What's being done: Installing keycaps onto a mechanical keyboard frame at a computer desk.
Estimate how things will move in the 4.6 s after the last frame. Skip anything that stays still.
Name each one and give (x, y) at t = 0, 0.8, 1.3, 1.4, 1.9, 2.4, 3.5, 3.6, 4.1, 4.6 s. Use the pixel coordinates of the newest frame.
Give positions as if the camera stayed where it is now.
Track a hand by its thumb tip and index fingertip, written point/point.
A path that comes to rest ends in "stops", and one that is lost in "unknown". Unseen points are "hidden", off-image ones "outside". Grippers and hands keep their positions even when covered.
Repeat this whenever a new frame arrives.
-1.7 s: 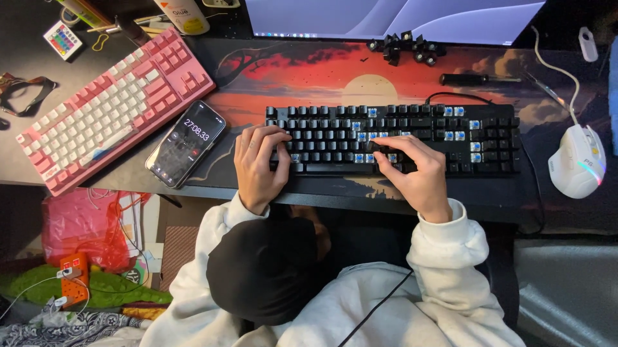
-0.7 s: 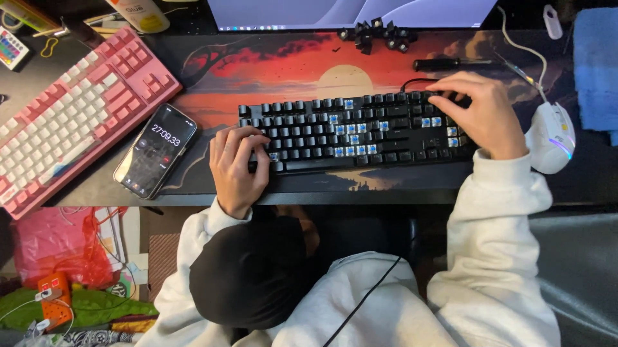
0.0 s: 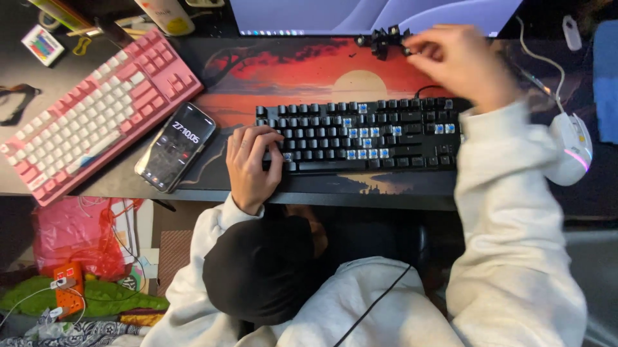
black keycap: hidden (371, 55) (359, 106) (360, 107) (379, 99) (440, 129) hidden hidden hidden hidden
black keycap: hidden hidden (382, 57) (382, 57) (382, 57) (382, 57) (382, 57) (384, 57) (356, 130) (350, 130)
right hand: (410, 60)/(404, 46) (371, 62)/(367, 45) (359, 114)/(359, 101) (361, 117)/(359, 103) (375, 112)/(371, 95) (450, 135)/(449, 122) (402, 72)/(395, 57) (387, 63)/(382, 51) (360, 134)/(360, 131) (355, 135)/(355, 133)

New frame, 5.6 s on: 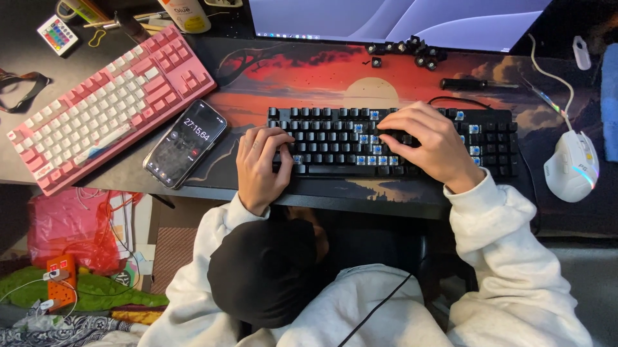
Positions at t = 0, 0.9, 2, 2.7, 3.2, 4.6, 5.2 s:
black keycap: (380, 131) (364, 135) stops
black keycap: (377, 63) (377, 63) (377, 63) (346, 65) (352, 65) hidden hidden
left hand: (282, 145)/(291, 140) (281, 145)/(291, 140) (282, 143)/(289, 140) (282, 144)/(289, 141) (279, 143)/(288, 141) (262, 222)/(251, 211) (232, 196)/(226, 142)
right hand: (382, 133)/(378, 127) (367, 140)/(367, 140) (386, 74)/(374, 65) (348, 62)/(341, 56) (347, 72)/(347, 63) (441, 149)/(452, 158) (372, 52)/(372, 45)

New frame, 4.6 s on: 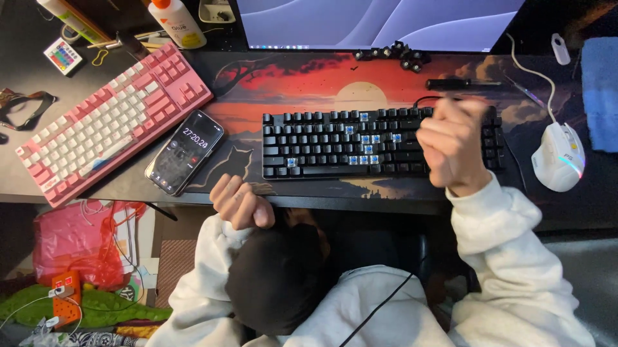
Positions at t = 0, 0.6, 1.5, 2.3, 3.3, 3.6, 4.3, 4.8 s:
black keycap: hidden hidden (377, 125) (349, 126) stops
black keycap: hidden hidden hidden (370, 54) (370, 54) (370, 54) (368, 55) (370, 82)
left hand: (258, 221)/(248, 213) (228, 197)/(222, 148) (262, 215)/(246, 221) (275, 155)/(271, 166) stops
right hand: (427, 147)/(440, 156) (359, 60)/(359, 53) (383, 132)/(377, 118) (352, 127)/(351, 124) (455, 72)/(460, 108) (397, 113)/(416, 120) (370, 61)/(373, 51) (364, 86)/(368, 81)

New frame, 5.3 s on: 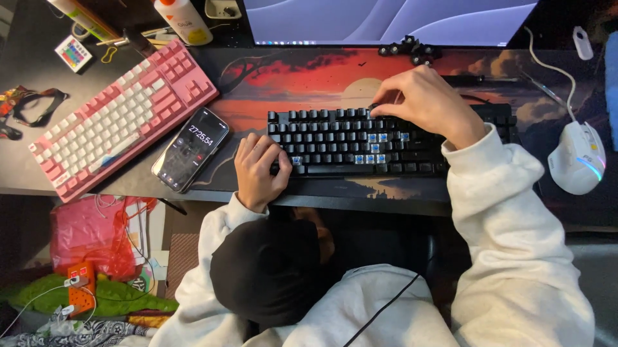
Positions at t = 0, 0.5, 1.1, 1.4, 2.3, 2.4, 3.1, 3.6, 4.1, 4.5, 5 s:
black keycap: (383, 51) (383, 51) (383, 51) (387, 52) (370, 91) (381, 98) (383, 132) (385, 139) stops
black keycap: hidden hidden hidden hidden hidden hidden (392, 52) (392, 52) (394, 53) (388, 71) (379, 105)
right hand: (371, 117)/(375, 105) (369, 119)/(376, 109) (367, 122)/(380, 115) (384, 65)/(383, 44) (371, 101)/(363, 82) (380, 110)/(374, 91) (386, 135)/(384, 130) (384, 148)/(389, 148) (390, 59)/(398, 47) (388, 62)/(373, 63) (373, 122)/(365, 97)

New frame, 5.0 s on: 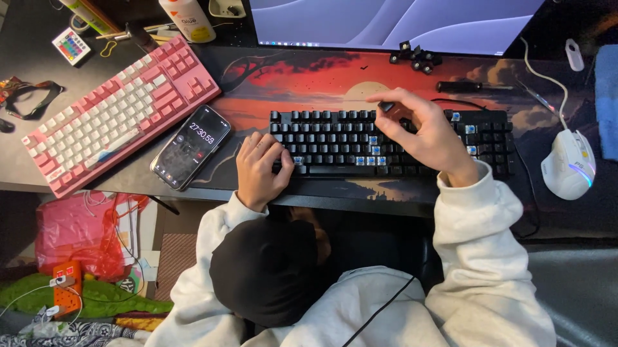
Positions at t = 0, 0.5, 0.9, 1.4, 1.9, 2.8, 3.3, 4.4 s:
black keycap: (385, 106) (384, 128) (384, 150) (382, 159) stops
black keycap: (394, 59) (394, 59) (394, 59) (394, 59) (394, 59) (394, 59) (389, 60) (375, 160)
right hand: (378, 123)/(370, 98) (380, 134)/(385, 121) (387, 153)/(383, 145) (386, 161)/(383, 159) (385, 163)/(387, 164) (395, 97)/(416, 105) (386, 67)/(387, 55) (376, 165)/(375, 158)

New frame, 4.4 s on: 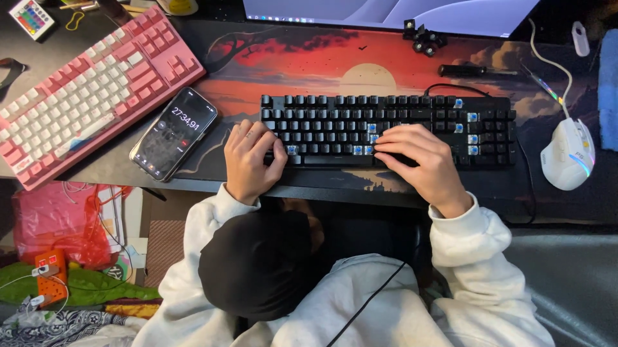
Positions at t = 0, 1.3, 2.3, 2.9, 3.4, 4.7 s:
black keycap: hidden (413, 41) (409, 124) (525, 137) (490, 139) hidden
right hand: (375, 154)/(374, 147) (422, 41)/(406, 30) (400, 136)/(406, 100) (521, 137)/(536, 129) (489, 141)/(496, 139) (414, 49)/(428, 32)

